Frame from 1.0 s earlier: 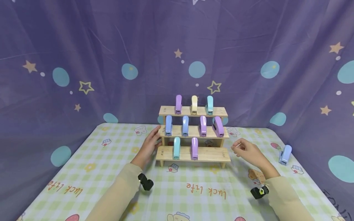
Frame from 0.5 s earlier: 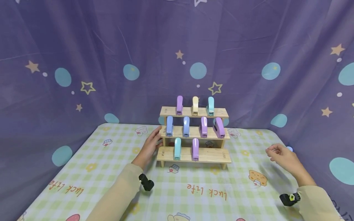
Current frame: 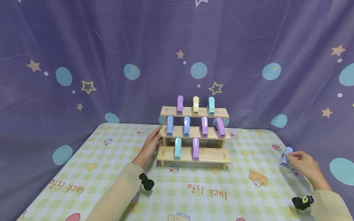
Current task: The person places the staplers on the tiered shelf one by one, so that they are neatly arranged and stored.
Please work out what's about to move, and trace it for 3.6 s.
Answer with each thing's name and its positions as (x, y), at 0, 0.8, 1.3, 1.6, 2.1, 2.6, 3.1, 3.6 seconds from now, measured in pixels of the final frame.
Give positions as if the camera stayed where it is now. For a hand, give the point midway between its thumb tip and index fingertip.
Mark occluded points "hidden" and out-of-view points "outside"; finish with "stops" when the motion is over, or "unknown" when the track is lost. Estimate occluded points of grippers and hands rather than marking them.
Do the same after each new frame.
light blue stapler: (286, 156) (287, 156) (287, 157) (286, 157) (273, 153) (252, 150) (229, 151) (216, 150)
right hand: (284, 155) (285, 156) (283, 157) (282, 157) (269, 153) (247, 152) (225, 152) (213, 152)

